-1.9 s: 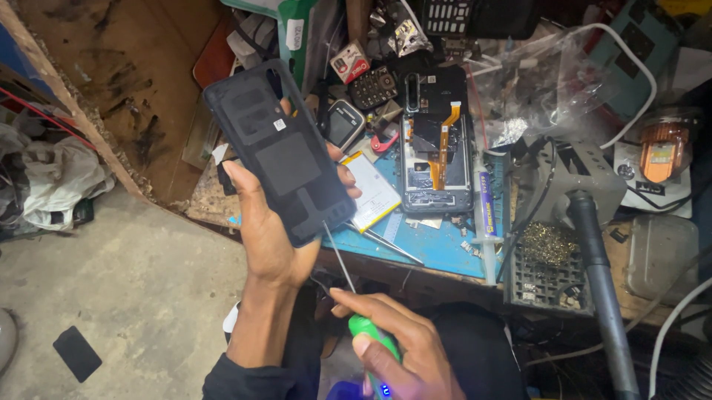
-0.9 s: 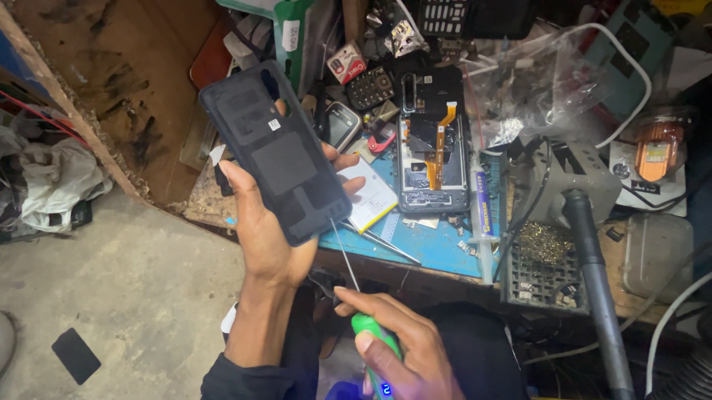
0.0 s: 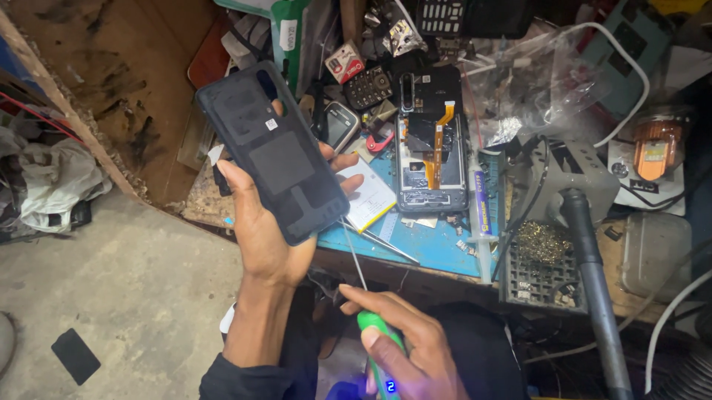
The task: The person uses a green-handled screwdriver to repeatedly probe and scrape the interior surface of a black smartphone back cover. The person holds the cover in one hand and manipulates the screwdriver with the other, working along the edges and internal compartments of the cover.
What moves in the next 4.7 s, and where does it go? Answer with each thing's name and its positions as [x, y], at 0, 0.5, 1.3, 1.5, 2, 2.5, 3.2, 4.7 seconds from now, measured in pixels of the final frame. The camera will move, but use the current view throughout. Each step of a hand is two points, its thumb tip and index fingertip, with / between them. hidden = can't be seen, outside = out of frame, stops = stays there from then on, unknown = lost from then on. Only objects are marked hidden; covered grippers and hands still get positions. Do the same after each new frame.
green-handled electric screwdriver: [376, 332] [376, 332] [375, 334] [371, 337] [359, 349] stops
left hand: [213, 167]/[284, 116] [215, 166]/[286, 116] [216, 164]/[284, 112] [218, 164]/[281, 112] [217, 165]/[283, 112] [218, 164]/[298, 122] [219, 165]/[306, 129] [218, 167]/[308, 136]
right hand: [369, 341]/[348, 292] [369, 336]/[351, 293] [370, 339]/[351, 294] [365, 343]/[345, 298] [352, 358]/[326, 314] stops

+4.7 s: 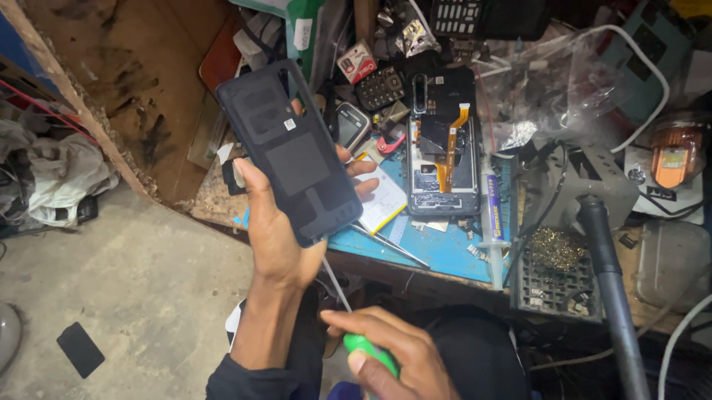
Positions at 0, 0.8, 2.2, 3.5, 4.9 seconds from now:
black smartphone back cover: [289, 152] [290, 153] [292, 155] [424, 99] [428, 111]
green-handled electric screwdriver: [366, 350] [374, 341] [380, 344] [407, 275] [412, 285]
left hand: [232, 165]/[322, 135] [234, 166]/[321, 135] [235, 165]/[331, 141] [354, 200]/[333, 184] [380, 209]/[354, 157]
right hand: [359, 360]/[333, 317] [366, 350]/[346, 304] [373, 354]/[349, 306] [413, 222]/[400, 218] [418, 239]/[402, 231]

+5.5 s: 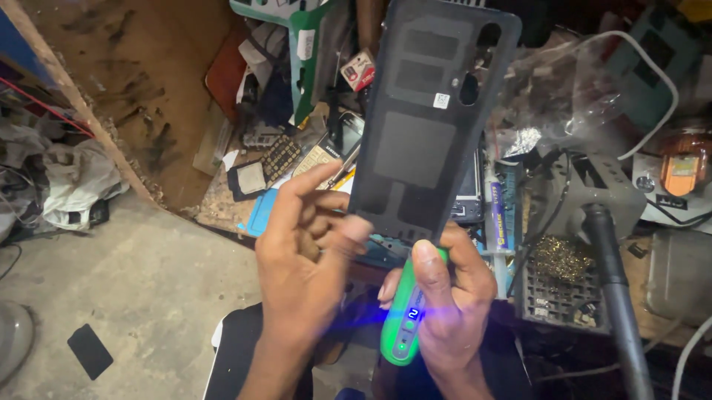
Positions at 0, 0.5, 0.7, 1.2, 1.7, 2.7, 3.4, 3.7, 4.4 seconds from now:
black smartphone back cover: [431, 120] [426, 123] [414, 124] [403, 133] [411, 130] [413, 130] [416, 130] [405, 136] [352, 149]
left hand: [361, 219]/[339, 168] [351, 217]/[353, 190] [393, 228]/[353, 189] [354, 217]/[349, 195] [323, 205]/[315, 191] [354, 214]/[344, 212] [352, 226]/[350, 209] [355, 215]/[349, 216] [320, 195]/[291, 159]
right hand: [423, 251]/[409, 236] [420, 252]/[406, 245] [416, 251]/[401, 245] [415, 252]/[401, 248] [418, 251]/[403, 243] [417, 251]/[402, 249] [423, 250]/[407, 242] [417, 252]/[402, 247] [395, 259]/[390, 265]

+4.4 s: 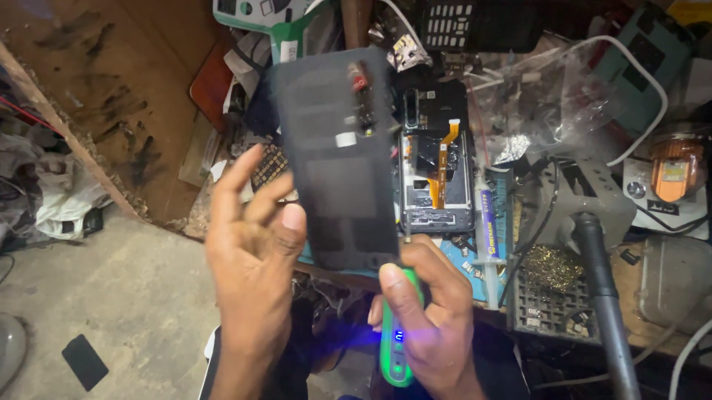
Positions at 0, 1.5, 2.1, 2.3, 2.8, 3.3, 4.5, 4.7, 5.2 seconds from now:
black smartphone back cover: [337, 159] [249, 185] stops
green-handled electric screwdriver: [398, 314] [363, 322] [365, 323] [361, 325] [362, 323] [364, 323] [347, 332] stops
left hand: [304, 209]/[274, 172] [274, 194]/[266, 168] stops
right hand: [383, 271]/[379, 276] [358, 316]/[353, 248] [357, 315]/[343, 254] [354, 317]/[337, 261] [355, 319]/[335, 266] [355, 316]/[338, 273] [341, 328]/[316, 287] [343, 328]/[320, 287] [344, 323]/[322, 288]

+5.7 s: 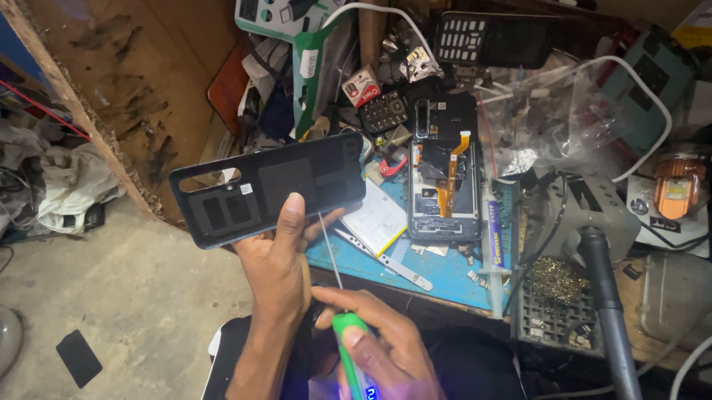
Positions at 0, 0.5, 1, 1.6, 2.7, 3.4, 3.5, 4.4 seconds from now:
green-handled electric screwdriver: [353, 338] [367, 329] stops
right hand: [350, 334]/[322, 293] [365, 320]/[342, 284] [362, 321]/[340, 287] [363, 321]/[340, 287] [367, 313]/[348, 281] [368, 315]/[349, 281] [365, 315]/[346, 286] [362, 321]/[341, 291]

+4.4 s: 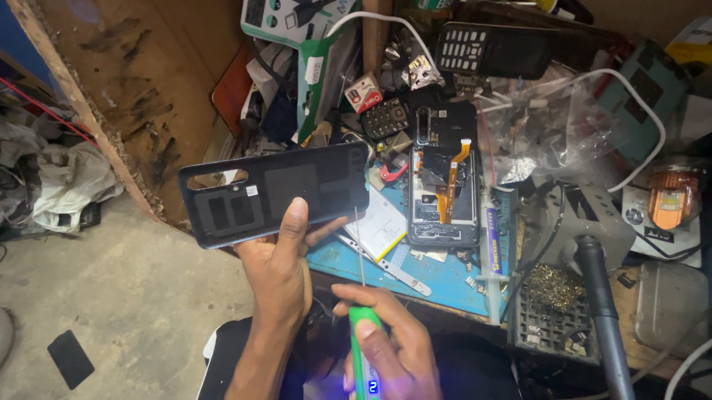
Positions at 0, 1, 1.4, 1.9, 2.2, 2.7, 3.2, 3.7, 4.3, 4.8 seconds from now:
black smartphone back cover: [275, 193] [276, 194] [276, 194] [275, 194] [275, 195] [274, 194] [274, 191] [329, 195] [338, 214] [338, 214]
green-handled electric screwdriver: [365, 332] [367, 332] [364, 334] [365, 335] [368, 332] [367, 332] [374, 332] [383, 333] [374, 335] [350, 352]
left hand: [299, 203]/[293, 180] [299, 203]/[293, 180] [299, 204]/[293, 180] [298, 203]/[294, 180] [298, 203]/[292, 180] [299, 204]/[287, 177] [296, 202]/[286, 179] [342, 200]/[266, 175] [315, 208]/[304, 196] [304, 211]/[263, 188]
right hand: [362, 324]/[342, 293] [364, 323]/[342, 293] [361, 326]/[339, 297] [362, 326]/[340, 297] [366, 324]/[345, 291] [365, 324]/[347, 292] [374, 325]/[354, 292] [387, 331]/[369, 291] [372, 333]/[352, 298] [348, 353]/[318, 324]

